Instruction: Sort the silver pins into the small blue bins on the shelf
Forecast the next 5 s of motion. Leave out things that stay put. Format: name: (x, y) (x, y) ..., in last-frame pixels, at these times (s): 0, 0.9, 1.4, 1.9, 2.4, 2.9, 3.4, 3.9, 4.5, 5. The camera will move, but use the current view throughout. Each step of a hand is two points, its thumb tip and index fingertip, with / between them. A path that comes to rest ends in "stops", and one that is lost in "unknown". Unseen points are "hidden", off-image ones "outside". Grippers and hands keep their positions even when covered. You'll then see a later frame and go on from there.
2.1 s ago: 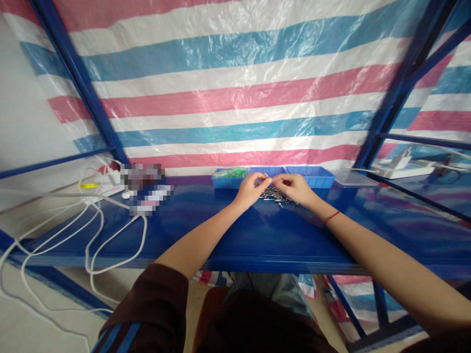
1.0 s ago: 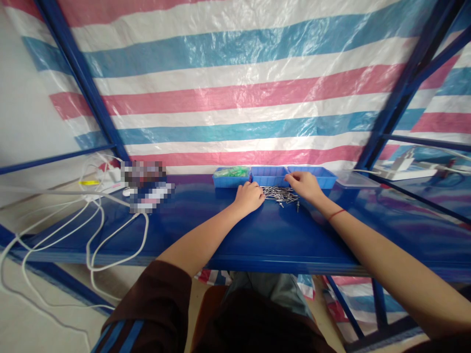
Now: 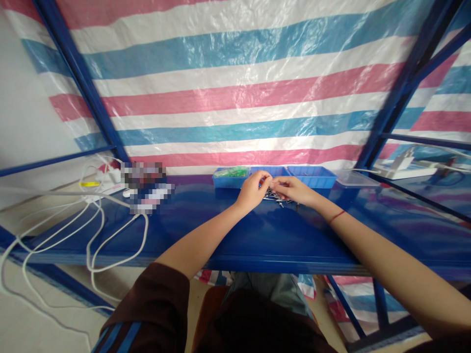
silver pin: hidden hidden hidden hidden (269, 187) (273, 185) (271, 180) (307, 170) hidden hidden
left hand: (270, 179)/(271, 180) (269, 194)/(269, 195) (268, 197)/(267, 198) (270, 198)/(268, 200) (267, 186)/(269, 189) (273, 187)/(275, 190) (271, 183)/(270, 183) (271, 200)/(267, 194) (266, 198)/(263, 201) (266, 191)/(266, 194)
right hand: (269, 187)/(272, 192) (313, 166)/(311, 163) (285, 181)/(282, 177) (277, 188)/(274, 187) (270, 189)/(270, 190) (272, 182)/(274, 184) (275, 181)/(273, 181) (308, 171)/(307, 173) (296, 173)/(295, 177) (274, 186)/(274, 188)

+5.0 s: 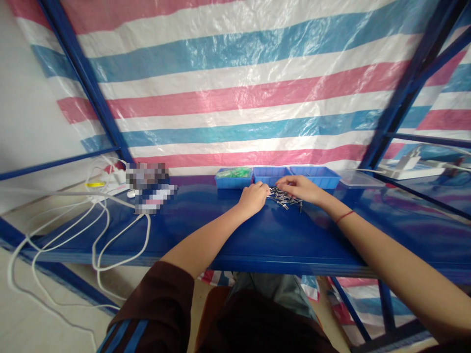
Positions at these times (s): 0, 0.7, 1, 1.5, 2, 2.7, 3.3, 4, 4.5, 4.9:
silver pin: hidden (274, 185) (271, 181) (285, 173) (310, 170) hidden hidden hidden hidden hidden
left hand: (269, 191)/(269, 195) (275, 189)/(277, 191) (273, 184)/(273, 185) (273, 188)/(265, 178) (268, 196)/(267, 199) (273, 186)/(275, 189) (272, 181)/(272, 182) (275, 187)/(276, 186) (271, 198)/(270, 197) (269, 197)/(271, 195)
right hand: (277, 187)/(276, 189) (273, 184)/(273, 185) (274, 182)/(271, 182) (287, 174)/(286, 178) (311, 170)/(311, 173) (275, 188)/(272, 187) (274, 189)/(275, 190) (277, 182)/(277, 181) (313, 173)/(316, 164) (300, 173)/(301, 165)

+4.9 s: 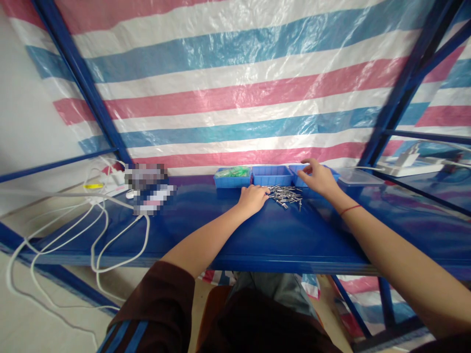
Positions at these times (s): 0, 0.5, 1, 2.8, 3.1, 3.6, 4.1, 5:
left hand: (268, 196)/(270, 194) (266, 190)/(270, 188) (269, 181)/(272, 180) (272, 200)/(272, 198) (269, 198)/(271, 198) (271, 197)/(268, 198) (271, 188)/(271, 191) (272, 181)/(272, 181)
right hand: (299, 172)/(300, 163) (278, 189)/(275, 188) (271, 187)/(271, 188) unknown

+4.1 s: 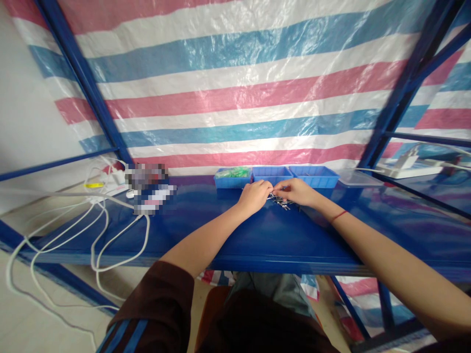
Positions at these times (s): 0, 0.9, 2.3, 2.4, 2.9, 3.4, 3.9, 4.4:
silver pin: hidden hidden (269, 186) (269, 184) (273, 182) (273, 178) (274, 176) (302, 169)
left hand: (271, 189)/(271, 191) (272, 181)/(272, 181) (268, 189)/(268, 193) (269, 187)/(269, 191) (274, 184)/(275, 186) (273, 182)/(275, 183) (270, 179)/(269, 178) (277, 197)/(274, 188)
right hand: (273, 194)/(272, 195) (273, 186)/(273, 185) (275, 188)/(272, 188) (272, 187)/(269, 186) (273, 181)/(276, 182) (275, 178)/(273, 179) (277, 178)/(274, 177) (301, 170)/(302, 175)

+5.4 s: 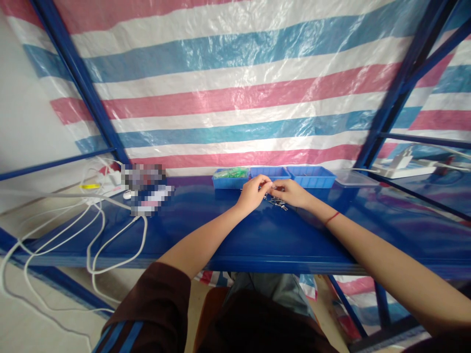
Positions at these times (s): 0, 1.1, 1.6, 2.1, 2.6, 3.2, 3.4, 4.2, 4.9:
silver pin: (272, 185) (269, 181) (270, 179) (296, 174) hidden hidden hidden hidden hidden
silver pin: hidden hidden hidden hidden hidden hidden (270, 187) (268, 183) (280, 173)
left hand: (270, 184)/(271, 185) (270, 184)/(273, 186) (268, 180)/(267, 179) (278, 201)/(279, 192) (274, 201)/(274, 202) (270, 195)/(273, 195) (267, 190)/(271, 188) (267, 180)/(267, 181) (272, 189)/(272, 185)
right hand: (267, 191)/(269, 196) (270, 180)/(267, 181) (270, 181)/(270, 186) (297, 168)/(295, 175) (283, 170)/(282, 180) (275, 181)/(275, 187) (271, 190)/(268, 191) (267, 187)/(269, 192) (282, 171)/(281, 171)

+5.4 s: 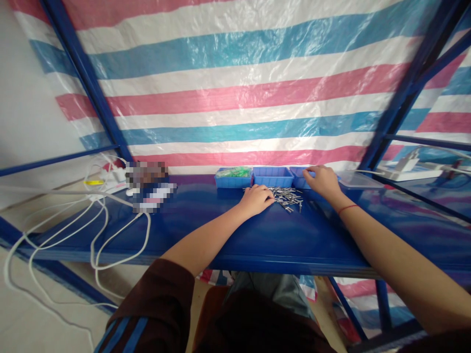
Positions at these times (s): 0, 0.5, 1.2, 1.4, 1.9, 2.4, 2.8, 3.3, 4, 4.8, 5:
silver pin: hidden hidden (273, 183) (274, 182) (275, 179) (277, 178) (310, 170) hidden hidden hidden hidden
left hand: (274, 200)/(273, 201) (270, 190)/(270, 192) (272, 183)/(270, 182) (272, 182)/(271, 184) (271, 181)/(273, 180) (276, 189)/(277, 189) (279, 204)/(280, 200) (275, 199)/(274, 201) (272, 185)/(274, 181) (272, 185)/(275, 186) (275, 190)/(277, 189)
right hand: (304, 172)/(304, 173) (277, 188)/(273, 189) (272, 188)/(274, 189) (272, 187)/(274, 189) (275, 181)/(276, 182) (277, 177)/(279, 179) (311, 173)/(309, 170) (296, 175)/(293, 175) (274, 189)/(273, 195) (276, 182)/(276, 181) (279, 177)/(279, 179)

